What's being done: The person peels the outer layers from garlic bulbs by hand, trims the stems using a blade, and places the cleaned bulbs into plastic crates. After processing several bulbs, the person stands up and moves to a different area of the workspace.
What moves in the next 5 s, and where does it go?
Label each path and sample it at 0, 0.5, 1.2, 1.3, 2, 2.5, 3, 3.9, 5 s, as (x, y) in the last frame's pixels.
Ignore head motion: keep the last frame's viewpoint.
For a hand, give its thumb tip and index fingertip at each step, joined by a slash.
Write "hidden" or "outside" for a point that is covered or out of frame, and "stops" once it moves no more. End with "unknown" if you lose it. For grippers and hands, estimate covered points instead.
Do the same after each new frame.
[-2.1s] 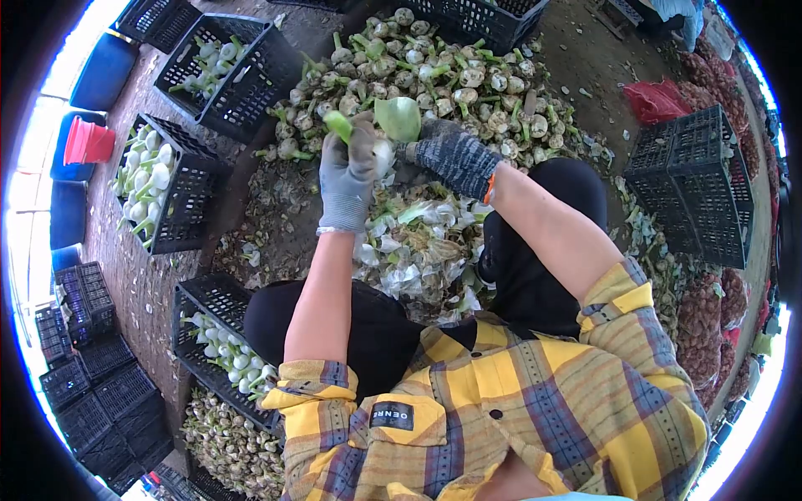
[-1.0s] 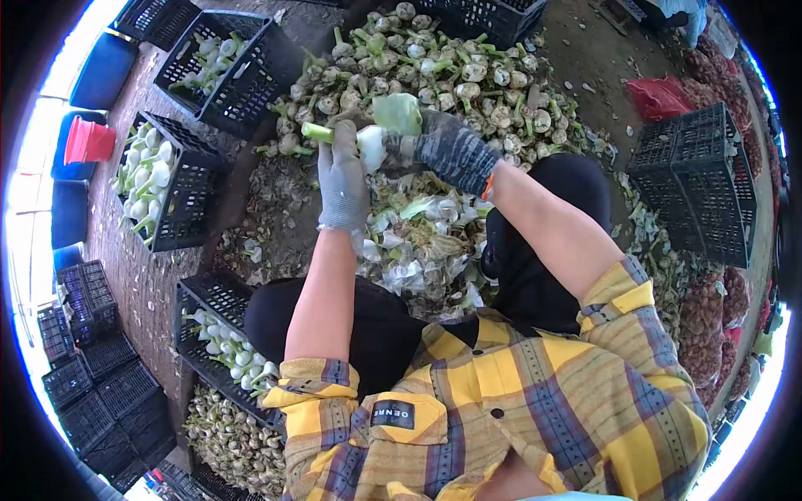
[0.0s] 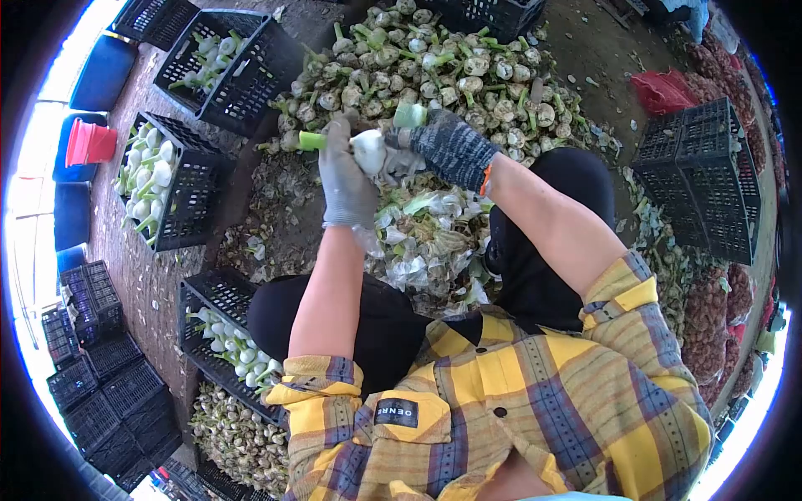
garlic bulb with green stem: (366, 150) (348, 150) (353, 153) (361, 155) (362, 155) (352, 151) (348, 152) (414, 127) (418, 137)
broad steel knife: (536, 90) (536, 90) (536, 90) (536, 90) (536, 90) (536, 90) (536, 90) (536, 90) (575, 52)
left hand: (340, 123)/(351, 116) (320, 132)/(340, 126) (330, 125)/(342, 111) (337, 122)/(348, 107) (335, 125)/(353, 117) (325, 137)/(346, 125) (323, 137)/(348, 126) (410, 121)/(401, 101) (437, 143)/(412, 124)
right hand: (386, 129)/(388, 142) (407, 183)/(406, 169) (383, 152)/(379, 154) (386, 129)/(376, 144) (391, 149)/(382, 126) (397, 204)/(400, 200) (399, 213)/(400, 201) (432, 150)/(407, 114) (583, 77)/(570, 77)

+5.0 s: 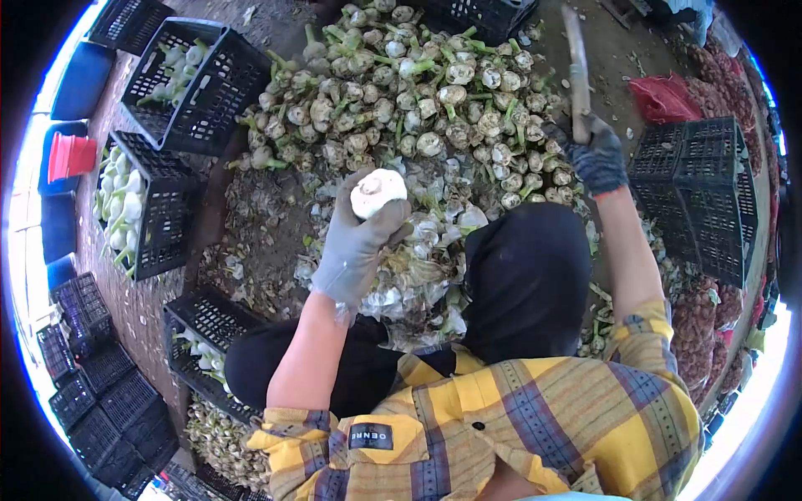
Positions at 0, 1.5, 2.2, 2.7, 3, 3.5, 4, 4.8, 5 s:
garlic bulb with green stem: (378, 194) (365, 291) (358, 265) (357, 260) (357, 262) (341, 255) (336, 226) hidden hidden
broad steel knife: (578, 73) (378, 325) (388, 285) (368, 293) (377, 279) (411, 174) (490, 75) (559, 104) (521, 64)
left hand: (399, 207)/(374, 173) (393, 328)/(387, 260) (384, 307)/(361, 230) (376, 286)/(361, 228) (382, 296)/(361, 234) (377, 283)/(333, 212) (327, 213)/(341, 207) (249, 152)/(274, 148) (296, 156)/(318, 152)
right hand: (585, 103)/(568, 100) (443, 347)/(437, 295) (461, 319)/(456, 272) (429, 325)/(426, 280) (447, 312)/(446, 270) (453, 260)/(467, 238) (511, 141)/(483, 141) (553, 98)/(545, 106) (528, 82)/(527, 93)

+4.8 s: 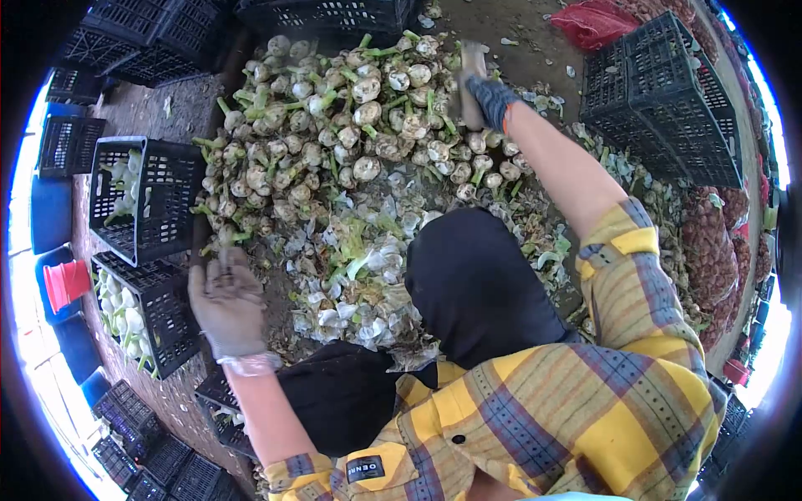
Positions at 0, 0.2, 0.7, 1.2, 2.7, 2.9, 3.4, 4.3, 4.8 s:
broad steel knife: (472, 78) (419, 54) (443, 81) stops
garlic bulb with green stem: hidden hidden (408, 135) (263, 257) (262, 282) (258, 268) (266, 268) (261, 277) (216, 292)
left hand: (189, 268)/(208, 255) (225, 256)/(242, 244) (264, 241)/(277, 228) (224, 254)/(254, 215) (231, 286)/(243, 257) (261, 283)/(231, 257) (243, 278)/(261, 254) (240, 271)/(255, 255) (188, 291)/(206, 276)
right hand: (460, 77)/(457, 88) (428, 73)/(435, 81) (417, 142)/(411, 119) (284, 277)/(256, 239) (277, 266)/(281, 251) (275, 247)/(283, 241) (274, 246)/(271, 238) (272, 266)/(266, 256) (306, 229)/(299, 216)

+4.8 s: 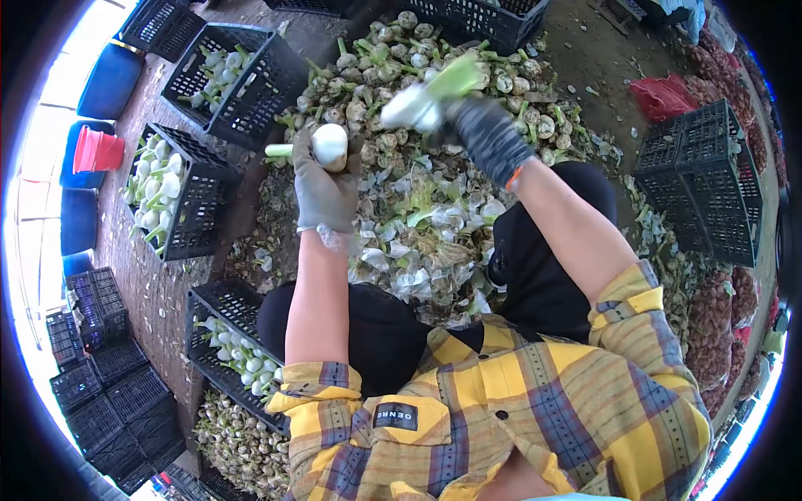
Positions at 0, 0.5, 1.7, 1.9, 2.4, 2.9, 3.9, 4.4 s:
garlic bulb with green stem: (328, 145) (366, 164) (371, 154) (373, 157) (363, 155) (355, 168) (357, 169) (337, 168)
left hand: (301, 131)/(328, 127) (335, 125)/(362, 124) (340, 130)/(345, 120) (350, 136)/(360, 131) (337, 137)/(348, 132) (328, 140)/(341, 134) (308, 133)/(326, 123) (292, 149)/(318, 137)
right hand: (441, 128)/(432, 122) (395, 169)/(405, 167) (405, 135)/(395, 132) (396, 151)/(398, 139) (427, 111)/(416, 109) (384, 159)/(385, 137) (386, 163)/(377, 161) (393, 166)/(388, 165)

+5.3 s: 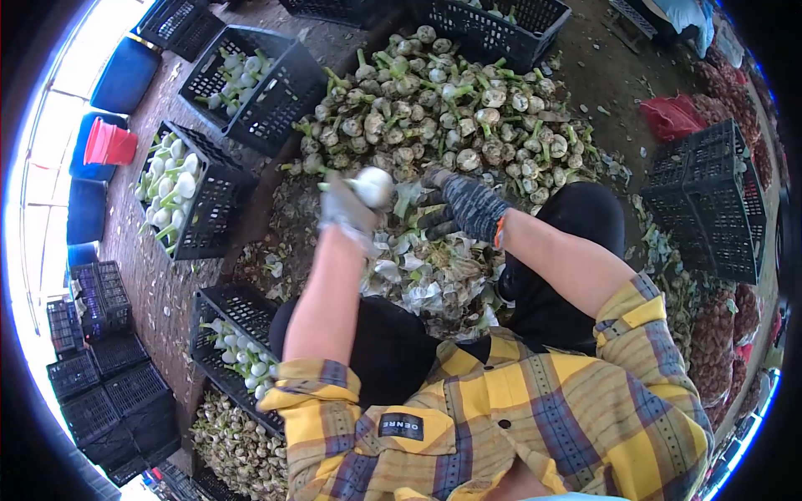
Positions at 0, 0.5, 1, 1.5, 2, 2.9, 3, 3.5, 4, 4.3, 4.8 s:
garlic bulb with green stem: hidden hidden hidden (387, 135) (396, 260) (527, 253) (520, 231) (504, 181) (520, 198) (498, 204) (486, 209)
left hand: (331, 164)/(353, 161) (287, 174)/(312, 167) (319, 180)/(345, 173) (329, 226)/(331, 213) (379, 308)/(367, 282) (540, 297)/(514, 272) (516, 249)/(502, 232) (492, 194)/(497, 188) (504, 183)/(513, 188) (478, 184)/(499, 189) (489, 202)/(466, 190)
right hand: (430, 175)/(417, 185) (453, 144)/(461, 137) (469, 86)/(469, 71) (421, 95)/(413, 94) (435, 226)/(422, 226) (545, 230)/(534, 238) (537, 227)/(527, 230) (521, 178)/(513, 179) (539, 195)/(526, 191) (529, 191)/(520, 199) (508, 212)/(498, 205)

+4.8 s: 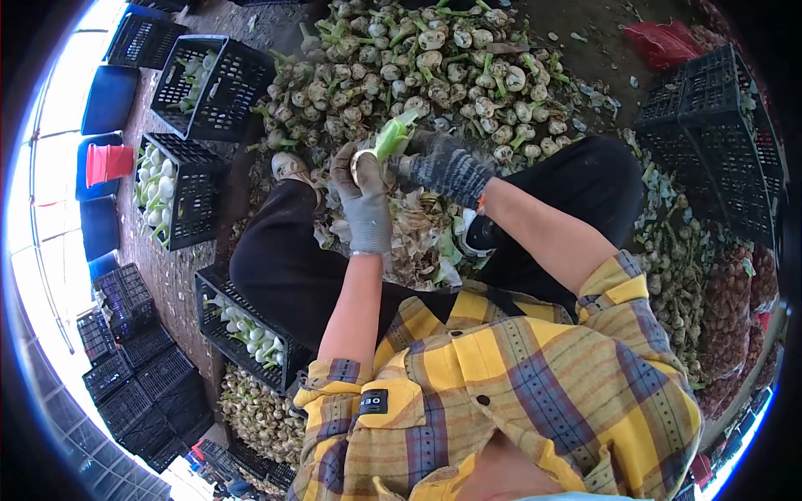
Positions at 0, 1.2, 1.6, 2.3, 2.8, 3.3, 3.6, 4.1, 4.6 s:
garlic bulb with green stem: (372, 163) (347, 176) (373, 175) (364, 177) (373, 178) (377, 180) stops
left hand: (367, 157)/(350, 147) (320, 163)/(337, 158) (354, 164)/(372, 160) (330, 161)/(354, 156) (339, 161)/(363, 157) (346, 156)/(366, 153) (357, 161)/(365, 154) (353, 160)/(361, 153) (352, 163)/(356, 149)
right hand: (396, 163)/(394, 155) (406, 176)/(408, 169) (387, 174)/(383, 173) (404, 167)/(402, 164) (398, 171)/(388, 174) (398, 168)/(393, 175) stops

